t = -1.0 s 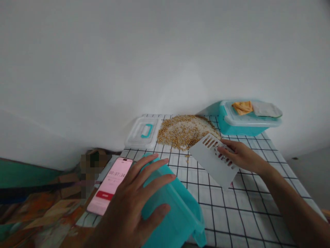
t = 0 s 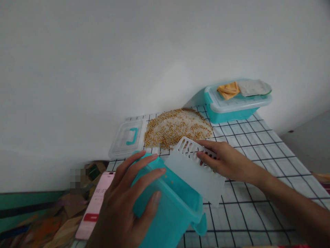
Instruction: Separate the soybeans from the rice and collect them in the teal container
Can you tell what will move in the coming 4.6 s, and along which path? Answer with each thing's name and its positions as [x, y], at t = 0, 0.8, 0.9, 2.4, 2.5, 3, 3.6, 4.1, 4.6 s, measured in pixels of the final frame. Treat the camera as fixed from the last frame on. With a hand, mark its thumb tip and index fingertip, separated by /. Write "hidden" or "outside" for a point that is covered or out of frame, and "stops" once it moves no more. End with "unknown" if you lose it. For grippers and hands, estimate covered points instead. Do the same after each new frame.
white slotted scraper: [196, 169] [198, 143] [196, 144] [185, 141] [184, 141] [184, 148] [183, 154] [181, 151] [183, 149]
right hand: [199, 154]/[192, 150] [199, 133]/[192, 127] [197, 133]/[191, 128] [188, 130]/[182, 125] [187, 131]/[180, 126] [185, 138]/[177, 133] [184, 146]/[179, 142] [184, 139]/[182, 138] [184, 139]/[183, 137]

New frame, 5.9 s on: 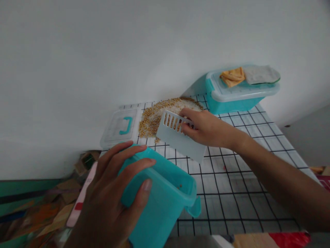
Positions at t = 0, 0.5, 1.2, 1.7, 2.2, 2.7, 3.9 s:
open teal container: [157, 194] [157, 194] [166, 194] [166, 194] [151, 190] [143, 179] [168, 200]
white slotted scraper: [182, 136] [202, 137] [190, 152] [190, 131] [179, 138] [178, 138] [194, 129]
left hand: [144, 181]/[151, 165] [145, 180]/[151, 165] [155, 183]/[160, 165] [153, 182]/[159, 165] [138, 173]/[146, 159] [132, 158]/[143, 147] [157, 187]/[161, 168]
right hand: [183, 126]/[180, 123] [209, 129]/[206, 131] [192, 140]/[190, 140] [194, 123]/[192, 123] [181, 128]/[180, 127] [179, 127]/[179, 130] [195, 121]/[192, 123]

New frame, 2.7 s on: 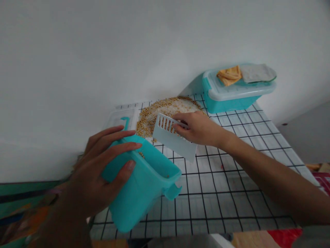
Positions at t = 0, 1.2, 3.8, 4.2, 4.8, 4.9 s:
open teal container: [139, 179] [165, 200] hidden [133, 205] [123, 232] [122, 238]
white slotted scraper: [175, 137] [192, 129] [203, 112] [200, 89] [173, 70] [167, 86]
left hand: [128, 159]/[139, 147] [154, 187]/[157, 168] unknown
right hand: [176, 126]/[177, 129] [192, 120]/[189, 122] [207, 94]/[208, 100] [215, 73]/[216, 78] [190, 58]/[189, 57] [180, 85]/[176, 80]

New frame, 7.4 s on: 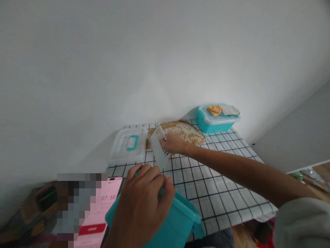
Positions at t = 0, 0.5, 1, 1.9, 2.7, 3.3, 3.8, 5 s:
open teal container: [165, 222] [166, 221] [167, 220] [168, 217] [170, 216] [171, 214] [170, 217] [169, 217]
white slotted scraper: [160, 148] [178, 138] [174, 148] [182, 158] [192, 139] [208, 141] [206, 152] [207, 160]
right hand: [161, 142]/[162, 146] [180, 133]/[178, 136] [186, 150]/[178, 146] [193, 165]/[183, 160] [204, 147]/[194, 140] [212, 137]/[210, 139] [208, 147]/[210, 151] [211, 156]/[211, 159]

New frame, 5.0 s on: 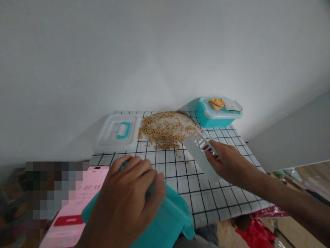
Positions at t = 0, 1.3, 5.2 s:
open teal container: [157, 218] [154, 224] hidden
white slotted scraper: [203, 156] [210, 175] [199, 149]
right hand: [208, 152]/[208, 155] [218, 168]/[215, 169] [201, 143]/[202, 146]

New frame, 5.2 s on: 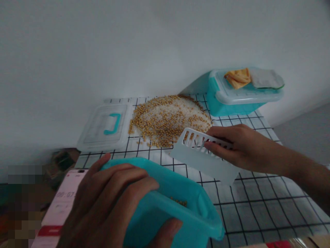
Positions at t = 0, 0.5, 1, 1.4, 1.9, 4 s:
open teal container: hidden [162, 211] [161, 212] [161, 211] [161, 213] [132, 239]
white slotted scraper: [205, 155] [211, 152] [209, 154] [211, 146] [200, 149] [190, 147]
right hand: [208, 146]/[210, 149] [211, 140]/[212, 142] [209, 143]/[211, 145] [211, 134]/[213, 136] [201, 138]/[201, 139] [193, 146]/[198, 145]

